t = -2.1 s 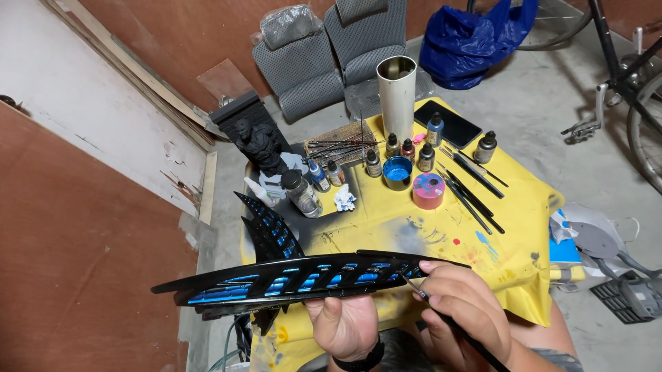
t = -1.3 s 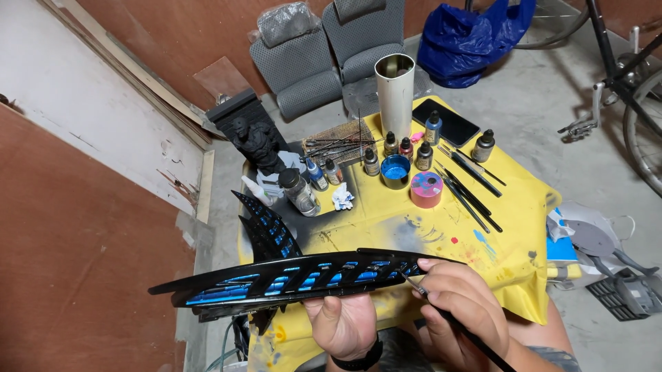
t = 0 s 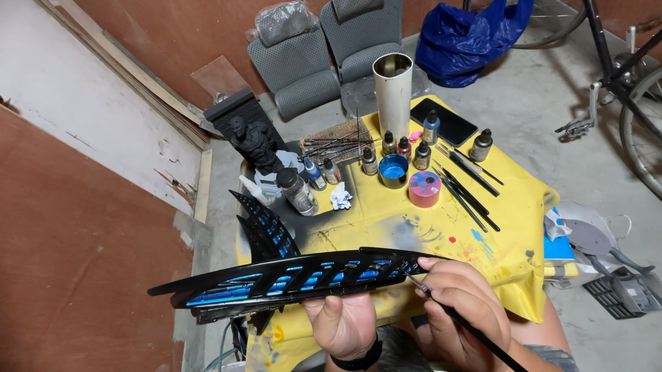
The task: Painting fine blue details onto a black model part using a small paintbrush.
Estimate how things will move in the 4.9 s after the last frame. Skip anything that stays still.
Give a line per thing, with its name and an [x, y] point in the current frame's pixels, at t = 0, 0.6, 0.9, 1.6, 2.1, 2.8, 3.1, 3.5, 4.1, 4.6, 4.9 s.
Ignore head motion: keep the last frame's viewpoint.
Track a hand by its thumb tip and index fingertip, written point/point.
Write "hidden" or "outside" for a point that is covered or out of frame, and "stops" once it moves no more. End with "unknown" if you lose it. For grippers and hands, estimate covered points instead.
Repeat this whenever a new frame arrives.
black wing-shaped model part with blue details: [300, 281] [300, 260] [316, 234] [320, 231] [319, 230] [319, 228] [319, 222] [330, 177] [342, 160] [349, 168] [353, 168]
small black-handled paintbrush: [468, 328] [541, 308] [542, 280] [540, 278] [520, 292] [509, 301] [504, 295] [495, 190] [486, 187] [470, 258] [461, 261]
left hand: [331, 296]/[309, 264] [335, 277]/[311, 237] [345, 260]/[312, 222] [350, 251]/[314, 216] [341, 254]/[312, 220] [362, 263]/[339, 235] [356, 260]/[332, 227] [346, 216]/[320, 181] [348, 194]/[336, 163] [350, 197]/[348, 169] [348, 197]/[348, 167]
right hand: [436, 310]/[435, 294] [487, 293]/[482, 279] [496, 272]/[489, 263] [494, 269]/[488, 263] [480, 286]/[475, 277] [474, 294]/[470, 285] [472, 288]/[466, 281] [466, 183]/[463, 182] [459, 183]/[455, 180] [431, 256]/[435, 249] [423, 257]/[424, 251]

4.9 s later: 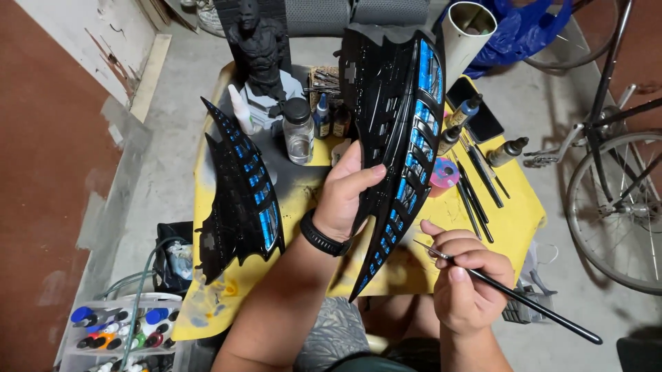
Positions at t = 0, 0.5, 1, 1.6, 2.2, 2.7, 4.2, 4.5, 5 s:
black wing-shaped model part with blue details: [398, 132] [412, 139] [407, 142] [396, 142] stops
small black-handled paintbrush: [507, 290] [505, 292] [493, 300] [458, 308] [453, 308] [454, 307] [457, 307] stops
left hand: [382, 166]/[388, 128] [387, 174]/[399, 135] [393, 173]/[403, 144] [389, 169]/[395, 141] stops
right hand: [456, 268]/[460, 262] [454, 267]/[457, 263] [444, 269]/[446, 266] [426, 278]/[430, 272] [418, 270]/[421, 265] stops

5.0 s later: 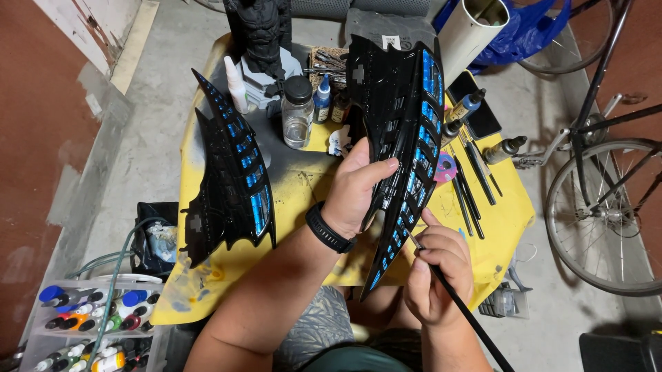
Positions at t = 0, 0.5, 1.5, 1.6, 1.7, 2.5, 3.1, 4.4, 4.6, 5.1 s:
black wing-shaped model part with blue details: [402, 132] [403, 133] [402, 133] [402, 133] [402, 133] [403, 133] [404, 133] [422, 137] stops
small black-handled paintbrush: [458, 302] [458, 302] [458, 301] [458, 301] [458, 300] [459, 302] [464, 304] [502, 311] [501, 318] [508, 316]
left hand: [394, 160]/[401, 135] [394, 159]/[400, 131] [394, 159]/[400, 133] [394, 159]/[400, 133] [394, 159]/[400, 132] [393, 160]/[401, 132] [394, 160]/[401, 131] [398, 164]/[415, 140] stops
right hand: [422, 262]/[423, 257] [421, 262]/[422, 256] [420, 260]/[422, 253] [421, 260]/[422, 253] [421, 260]/[422, 255] [422, 260]/[423, 255] [425, 262]/[426, 257] [454, 283]/[457, 278] [450, 292]/[454, 285] [461, 293]/[462, 287]

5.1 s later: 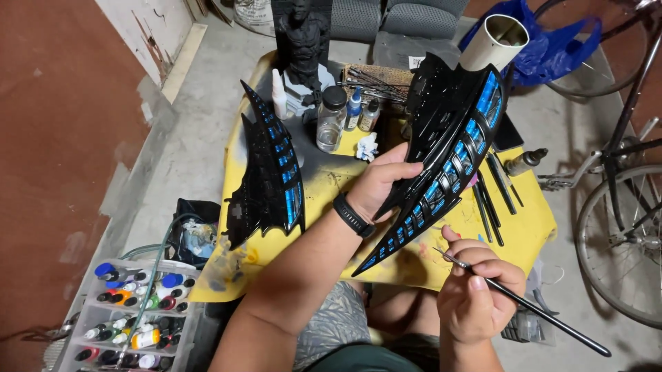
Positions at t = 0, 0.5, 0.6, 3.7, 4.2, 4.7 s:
black wing-shaped model part with blue details: [445, 143] [447, 147] [451, 151] [90, 211] [101, 198] [189, 196]
small black-handled paintbrush: [519, 300] [521, 297] [523, 298] hidden hidden [463, 234]
left hand: [421, 166]/[436, 144] [425, 170]/[440, 144] [428, 175]/[444, 147] [103, 224]/[65, 209] [107, 219]/[83, 200] [213, 246]/[184, 198]

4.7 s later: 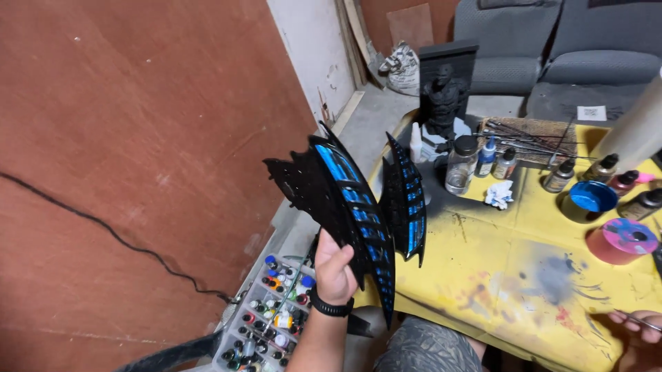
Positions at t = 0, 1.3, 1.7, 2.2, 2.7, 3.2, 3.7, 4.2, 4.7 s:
black wing-shaped model part with blue details: [341, 207] [513, 255] [519, 260] stops
small black-handled paintbrush: [639, 321] outside outside outside outside outside [661, 316] [654, 312] [655, 312]
left hand: [350, 244]/[338, 208] [498, 296]/[508, 266] [498, 294]/[503, 265] [496, 294]/[502, 269] [493, 295]/[502, 272] [492, 298]/[498, 279] stops
right hand: outside/[643, 333] outside outside outside [625, 274]/[629, 273] [609, 272]/[613, 269] [604, 270]/[606, 269] stops

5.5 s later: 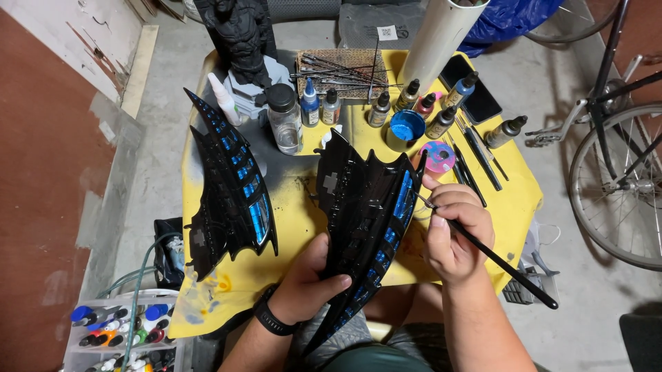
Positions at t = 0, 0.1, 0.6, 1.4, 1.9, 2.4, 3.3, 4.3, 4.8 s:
small black-handled paintbrush: [485, 250] [487, 249] [482, 249] [527, 233] [492, 183] [518, 227] [487, 238] stops
right hand: [439, 218]/[440, 215] [441, 218]/[443, 216] [435, 218]/[437, 214] [473, 200]/[476, 200] [469, 169]/[467, 166] [469, 208]/[466, 205] [440, 213]/[437, 209] stops

